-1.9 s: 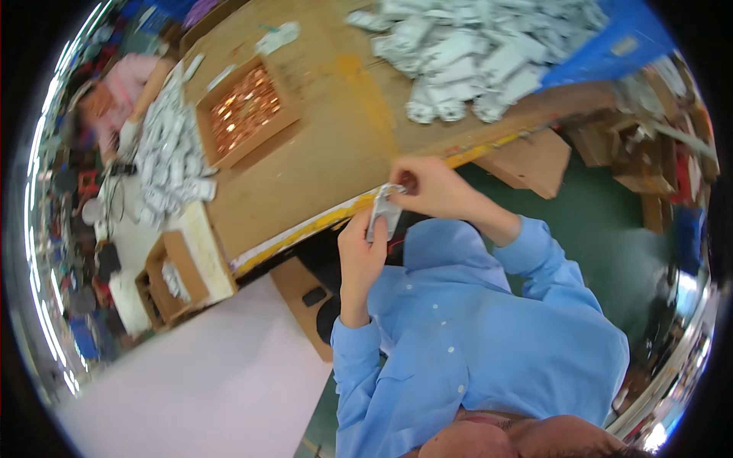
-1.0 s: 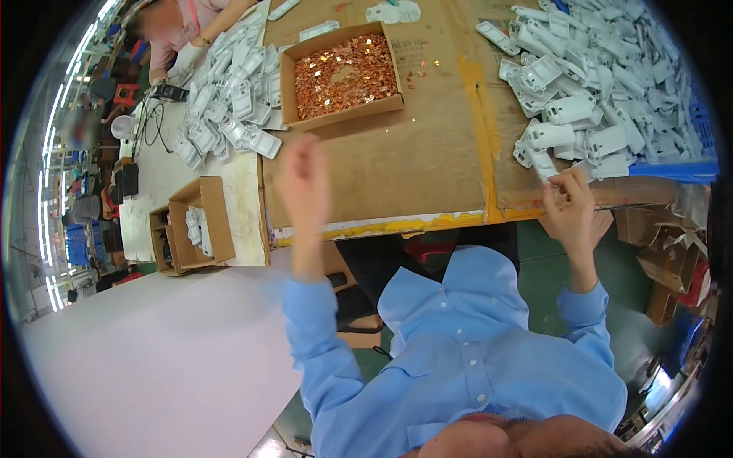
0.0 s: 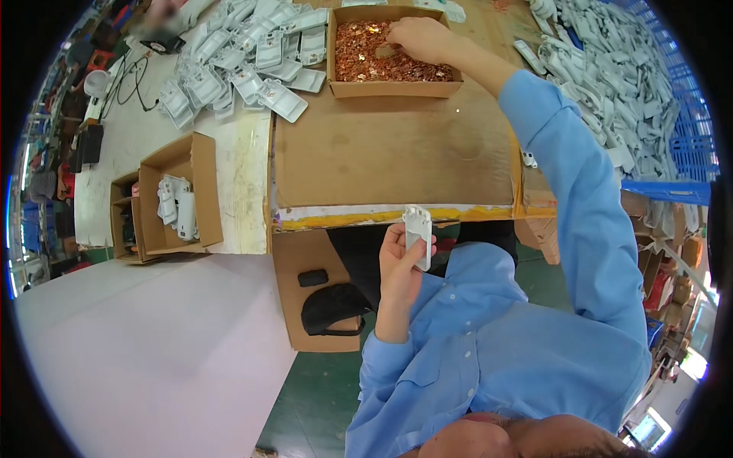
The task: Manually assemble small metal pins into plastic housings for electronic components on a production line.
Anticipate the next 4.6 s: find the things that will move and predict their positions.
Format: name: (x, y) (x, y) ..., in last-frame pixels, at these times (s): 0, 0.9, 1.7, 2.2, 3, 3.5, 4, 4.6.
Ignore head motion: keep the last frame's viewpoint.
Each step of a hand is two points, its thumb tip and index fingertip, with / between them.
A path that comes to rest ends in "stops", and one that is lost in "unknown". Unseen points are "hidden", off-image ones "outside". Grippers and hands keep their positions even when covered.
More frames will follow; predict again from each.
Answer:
white plastic housing: (418, 236) (414, 239) (487, 240) (488, 248) (486, 253) (486, 256) (486, 254) (478, 245)
small copper pin: hidden (444, 84) (490, 225) (491, 229) (488, 233) (488, 237) (489, 238) hidden
left hand: (422, 240)/(411, 225) (420, 241)/(412, 215) (481, 238)/(478, 215) (482, 245)/(479, 221) (481, 242)/(485, 233) (482, 246)/(486, 238) (481, 244)/(484, 238) (478, 240)/(478, 228)
right hand: (401, 43)/(397, 43) (452, 95)/(452, 92) (499, 235)/(497, 229) (494, 234)/(498, 224) (490, 239)/(498, 230) (490, 243)/(498, 234) (493, 245)/(499, 234) (486, 234)/(492, 223)

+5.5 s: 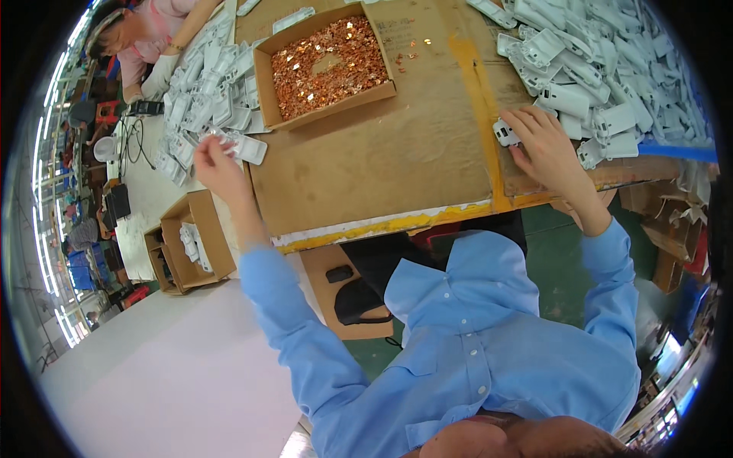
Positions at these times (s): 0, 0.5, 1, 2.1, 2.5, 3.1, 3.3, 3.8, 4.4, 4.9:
white plastic housing: (214, 142) (181, 158) (181, 158) (181, 158) (181, 158) (181, 158) (181, 158) (181, 158) hidden hidden
white plastic housing: (512, 131) (386, 224) (349, 251) (346, 243) (344, 242) (351, 247) (351, 246) (344, 244) (443, 279) (461, 303)
small copper pin: hidden hidden hidden hidden hidden hidden hidden (327, 72) (430, 227) (446, 241)
left hand: (213, 140)/(215, 137) (388, 219)/(392, 198) (366, 253)/(366, 239) (365, 246)/(364, 233) (364, 244)/(363, 231) (372, 247)/(368, 233) (372, 246)/(369, 232) (372, 237)/(359, 219) (452, 253)/(424, 213) (448, 263)/(438, 229)
right hand: (521, 145)/(508, 111) (401, 232)/(376, 179) (336, 53)/(334, 52) (342, 46)/(341, 43) (347, 43)/(343, 42) (349, 44)/(341, 42) (347, 46)/(342, 44) (339, 70)/(340, 64) (445, 231)/(448, 227) (455, 248)/(461, 230)

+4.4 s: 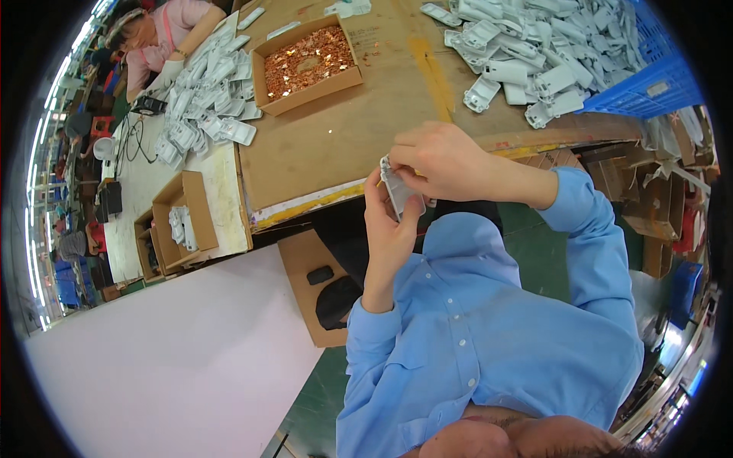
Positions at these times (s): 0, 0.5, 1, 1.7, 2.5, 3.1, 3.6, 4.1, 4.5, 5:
white plastic housing: (402, 189) (414, 201) (416, 207) (414, 205) (415, 203) (279, 158) (186, 132) stops
white plastic housing: (481, 94) (481, 94) (481, 94) (481, 94) (481, 94) (478, 96) (476, 97) (354, 155) (329, 201) (318, 208)
small copper pin: (393, 168) (407, 176) (413, 187) (413, 187) hidden hidden hidden hidden hidden hidden
left hand: (416, 196)/(388, 164) (413, 202)/(402, 174) (406, 197)/(410, 189) (409, 197)/(409, 190) (414, 199)/(409, 192) (275, 167)/(275, 170) (194, 123)/(182, 126) (372, 172)/(353, 151) (340, 206)/(344, 197) (336, 211)/(324, 198)
right hand: (407, 171)/(408, 166) (417, 183)/(419, 165) (418, 192)/(424, 177) (418, 195)/(425, 180) (420, 195)/(424, 180) (483, 131)/(461, 106) (491, 115)/(464, 98) (361, 156)/(354, 128) (314, 56)/(311, 54) (316, 58)/(313, 57)

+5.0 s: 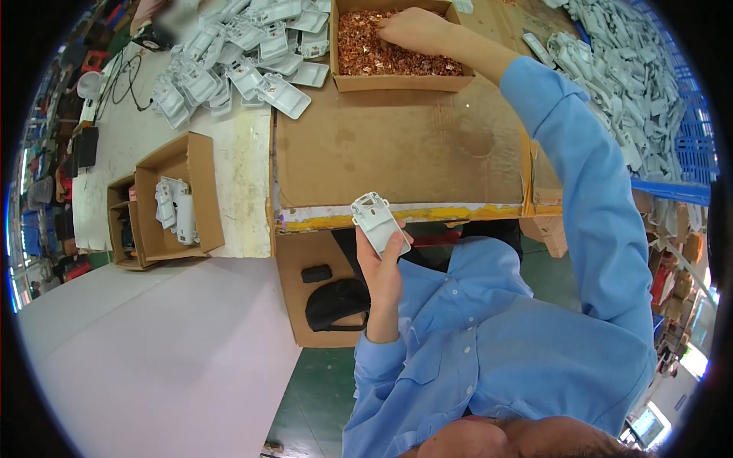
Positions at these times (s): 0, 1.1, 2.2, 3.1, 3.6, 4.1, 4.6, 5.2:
white plastic housing: (380, 226) (530, 248) (517, 253) (484, 225) (217, 73) (199, 84) stops
white plastic housing: (577, 93) (577, 93) (577, 93) (577, 93) (570, 88) (543, 97) (386, 200) (394, 211)
left hand: (398, 232)/(381, 211) (506, 250)/(498, 207) (499, 236)/(497, 232) (461, 227)/(453, 223) (218, 74)/(210, 84) (377, 115)/(344, 75) (404, 213)/(396, 191) (412, 223)/(405, 204)
right hand: (396, 37)/(391, 35) (515, 224)/(523, 210) (509, 235)/(520, 223) (494, 214)/(496, 197) (578, 100)/(564, 76) (540, 113)/(542, 77) (417, 49)/(424, 47) (409, 38)/(414, 31)

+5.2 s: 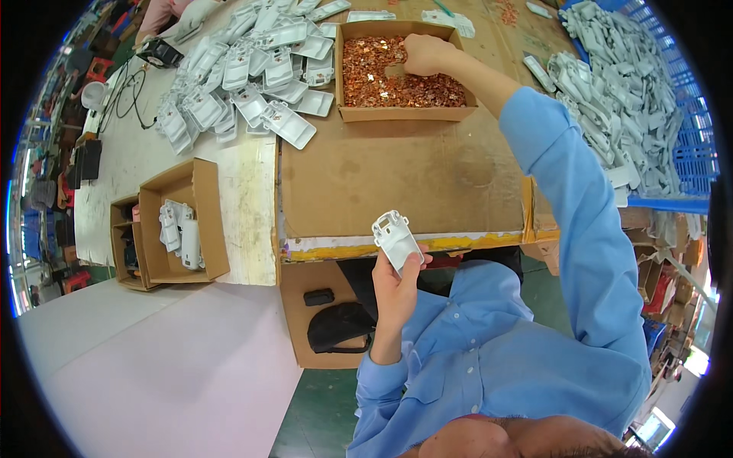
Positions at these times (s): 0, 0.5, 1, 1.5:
white plastic housing: (397, 242) (395, 244) (411, 236) (518, 272)
small copper pin: hidden hidden (414, 108) (495, 235)
left hand: (415, 253)/(408, 234) (410, 254)/(406, 240) (426, 247)/(412, 220) (499, 274)/(491, 237)
right hand: (411, 64)/(416, 56) (399, 68)/(408, 59) (428, 117)/(431, 113) (503, 242)/(509, 240)

